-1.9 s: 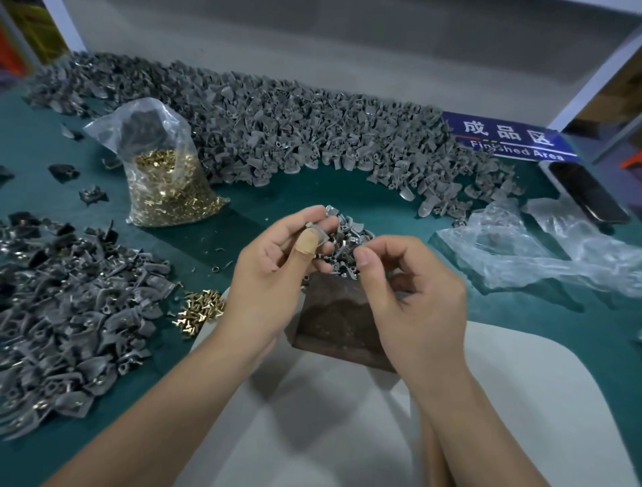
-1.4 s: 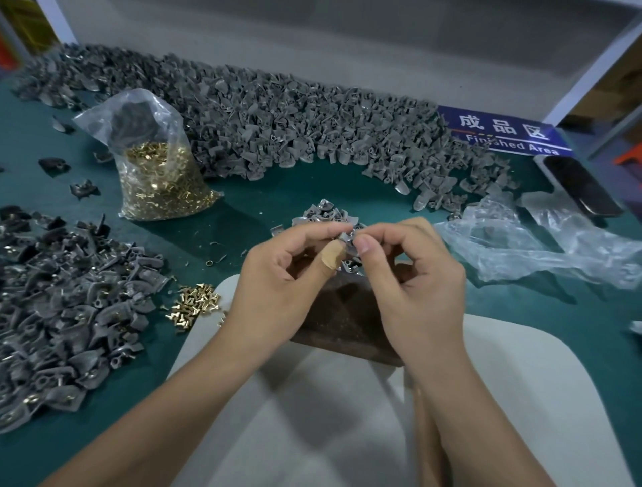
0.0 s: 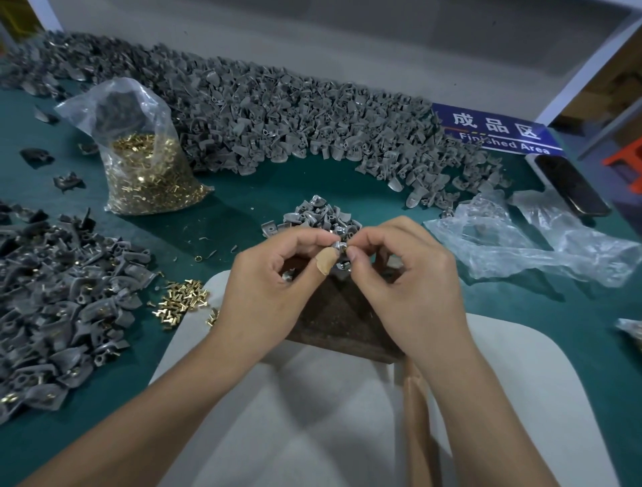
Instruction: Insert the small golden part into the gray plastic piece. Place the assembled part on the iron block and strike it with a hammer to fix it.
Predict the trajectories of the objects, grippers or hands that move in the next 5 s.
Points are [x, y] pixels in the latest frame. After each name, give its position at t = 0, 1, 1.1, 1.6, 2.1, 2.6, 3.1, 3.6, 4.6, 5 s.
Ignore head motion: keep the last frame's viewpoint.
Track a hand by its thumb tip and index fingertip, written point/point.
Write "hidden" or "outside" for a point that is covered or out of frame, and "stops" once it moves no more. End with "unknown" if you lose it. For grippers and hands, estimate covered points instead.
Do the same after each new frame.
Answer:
gray plastic piece: [340, 248] [340, 257] [339, 254] [336, 251] [335, 251] [339, 251] [344, 284] stops
wooden-handled hammer: [416, 402] [416, 402] [416, 402] [416, 402] [416, 402] [416, 402] [465, 400] [482, 450] [425, 338] [420, 336]
left hand: [332, 252]/[336, 239] [331, 254]/[339, 246] [333, 252]/[339, 242] [332, 251]/[337, 239] [328, 249]/[333, 238] [334, 250]/[338, 242] [335, 281]/[334, 274] [335, 285]/[334, 288] [332, 278]/[333, 277] [330, 277]/[332, 275]
right hand: [352, 251]/[348, 249] [351, 260]/[345, 263] [349, 256]/[342, 257] [347, 255]/[340, 253] [348, 253]/[342, 252] [381, 241]/[370, 234] [420, 294]/[427, 321] [427, 297]/[408, 324] [403, 289]/[385, 294] [404, 291]/[382, 276]

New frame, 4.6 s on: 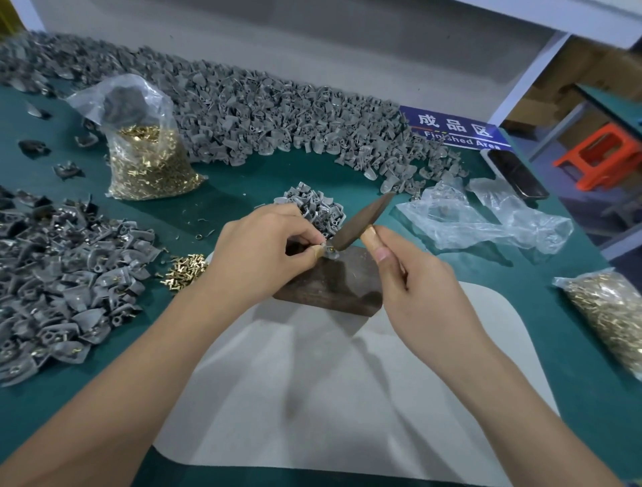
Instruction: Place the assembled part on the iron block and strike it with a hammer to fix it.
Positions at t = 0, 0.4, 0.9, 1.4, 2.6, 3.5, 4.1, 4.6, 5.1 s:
gray plastic piece: [330, 251] [328, 250] [331, 249] [327, 250] [326, 247] [323, 249] [322, 248] [330, 241] [320, 223]
wooden-handled hammer: [396, 266] [393, 266] [397, 266] [393, 268] [391, 261] [376, 262] [377, 261] [448, 350] [434, 243]
left hand: [321, 244]/[321, 244] [319, 244]/[320, 243] [320, 243]/[319, 241] [316, 243]/[316, 240] [314, 243]/[317, 241] [316, 240]/[318, 237] [314, 242]/[315, 239] [318, 239]/[322, 235] [311, 232]/[316, 218]
right hand: [379, 246]/[365, 252] [380, 247]/[362, 239] [385, 250]/[370, 225] [381, 247]/[361, 228] [375, 239]/[363, 243] [374, 242]/[358, 223] [367, 247]/[353, 237] [430, 261]/[429, 290] [329, 224]/[321, 212]

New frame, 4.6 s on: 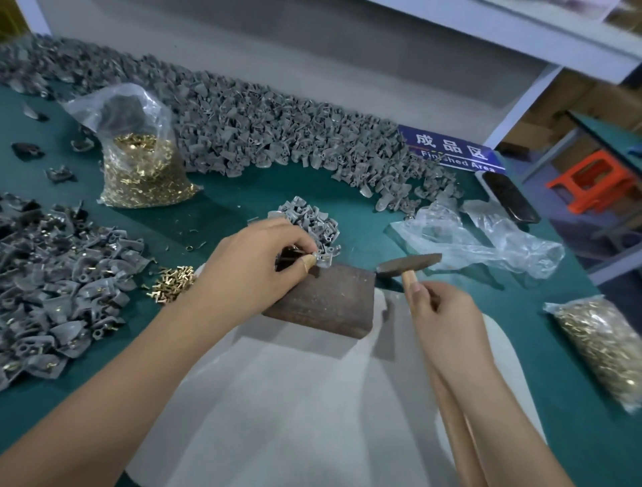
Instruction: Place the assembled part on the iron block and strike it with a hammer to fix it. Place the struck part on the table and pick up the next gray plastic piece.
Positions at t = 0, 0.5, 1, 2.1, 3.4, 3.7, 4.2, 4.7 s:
gray plastic piece: [322, 259] [313, 241] [321, 246] [326, 241] [338, 231] [335, 234] [325, 239] [329, 241]
small golden rivet: hidden hidden hidden hidden [345, 231] [341, 233] [329, 243] hidden
wooden-handled hammer: [437, 377] [418, 256] stops
left hand: [310, 257]/[314, 253] [303, 250]/[309, 236] [306, 251]/[309, 241] [323, 246]/[323, 232] [316, 243]/[320, 242] [317, 235]/[316, 236] [326, 245]/[327, 225] [324, 247]/[325, 227]
right hand: [422, 283]/[420, 312] [321, 242]/[315, 230] [333, 241]/[331, 238] [337, 242]/[332, 236] [353, 232]/[349, 229] [349, 232]/[346, 231] [337, 240]/[333, 238] [339, 244]/[335, 244]

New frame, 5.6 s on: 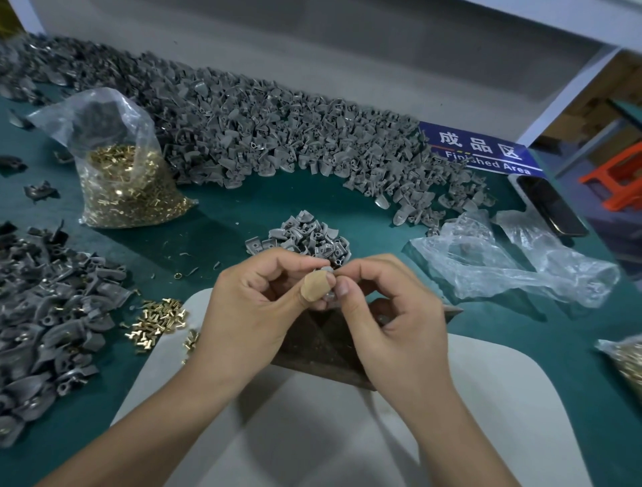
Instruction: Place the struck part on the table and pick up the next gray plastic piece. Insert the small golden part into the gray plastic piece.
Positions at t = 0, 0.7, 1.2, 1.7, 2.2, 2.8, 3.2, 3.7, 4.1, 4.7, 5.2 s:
gray plastic piece: [329, 279] [327, 286] [321, 284] [328, 291] [332, 286] [335, 287] [337, 292] [328, 279] [339, 281] [338, 305] [337, 306]
small golden rivet: hidden hidden [323, 279] hidden hidden hidden hidden [332, 278] [339, 278] [337, 304] [336, 305]
wooden-handled hammer: [451, 312] [451, 312] [451, 312] [451, 312] [451, 312] [451, 312] [451, 312] [451, 312] [451, 312] [501, 441] [423, 338]
left hand: [331, 283]/[328, 267] [325, 278]/[324, 269] [313, 265]/[321, 267] [327, 278]/[329, 278] [329, 275]/[330, 279] [331, 283]/[330, 274] [340, 285]/[335, 277] [321, 274]/[326, 256] [328, 278]/[331, 267] [324, 302]/[329, 297] [324, 300]/[327, 294]
right hand: [342, 277]/[336, 279] [330, 285]/[325, 287] [333, 283]/[326, 278] [337, 286]/[334, 287] [331, 286]/[328, 289] [336, 284]/[336, 284] [339, 292]/[332, 288] [339, 287]/[336, 274] [414, 260]/[406, 272] [437, 319]/[443, 296] [394, 312]/[411, 338]

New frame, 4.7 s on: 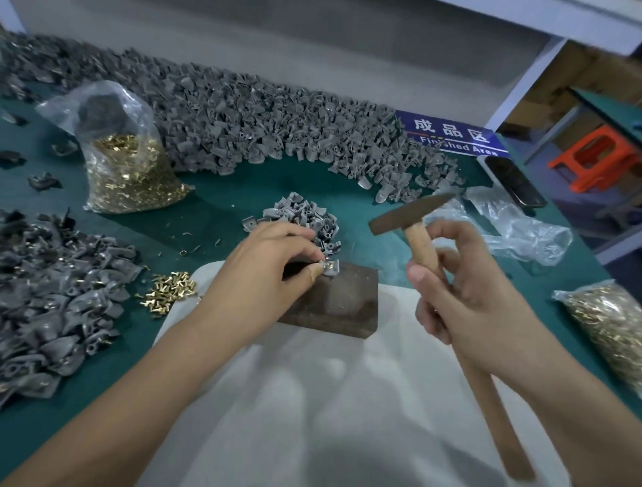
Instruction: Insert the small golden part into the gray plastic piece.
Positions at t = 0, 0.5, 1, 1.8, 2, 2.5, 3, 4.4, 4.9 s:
wooden-handled hammer: [463, 346] [400, 271] [377, 275] [381, 270] [388, 263] [389, 266] [397, 265] [403, 269] [389, 271]
right hand: [413, 268]/[417, 248] [378, 260]/[392, 282] [364, 274]/[363, 271] [365, 266]/[363, 254] [373, 255]/[368, 245] [372, 256]/[369, 253] [377, 253]/[376, 249] [383, 256]/[376, 256] [376, 261]/[373, 255]

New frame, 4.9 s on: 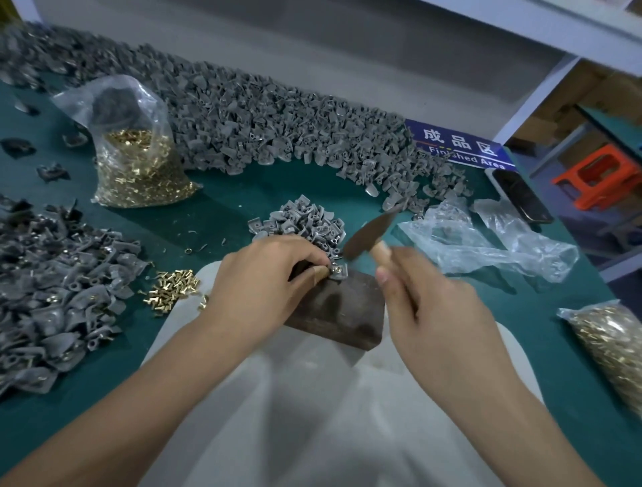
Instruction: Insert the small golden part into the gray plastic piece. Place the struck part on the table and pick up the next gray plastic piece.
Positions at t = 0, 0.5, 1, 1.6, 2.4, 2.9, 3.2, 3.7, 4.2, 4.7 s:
gray plastic piece: [338, 270] [337, 271] [340, 291] [340, 290] hidden hidden hidden hidden hidden hidden
small golden rivet: [337, 269] [336, 270] [338, 288] hidden hidden hidden hidden hidden hidden hidden
wooden-handled hammer: [401, 281] [410, 392] [437, 408] [437, 444] [266, 312] stops
small heap of golden rivets: [172, 289] [172, 289] [172, 289] [172, 289] [172, 289] [172, 289] [172, 289] [177, 304] [180, 306] [166, 309]
left hand: [322, 263]/[325, 259] [325, 266]/[327, 262] [328, 284]/[332, 285] [327, 287]/[331, 288] [34, 274]/[31, 270] [41, 257]/[47, 257] [46, 254]/[51, 257] [77, 280]/[79, 279] [85, 285]/[85, 286] [59, 271]/[59, 271]
right hand: [386, 269]/[383, 264] [408, 270]/[400, 306] [423, 281]/[411, 315] [404, 276]/[393, 282] [136, 266]/[127, 274] [182, 259]/[176, 264] [127, 317]/[159, 254] [147, 302]/[145, 287] [207, 291]/[188, 301] [132, 331]/[135, 281]

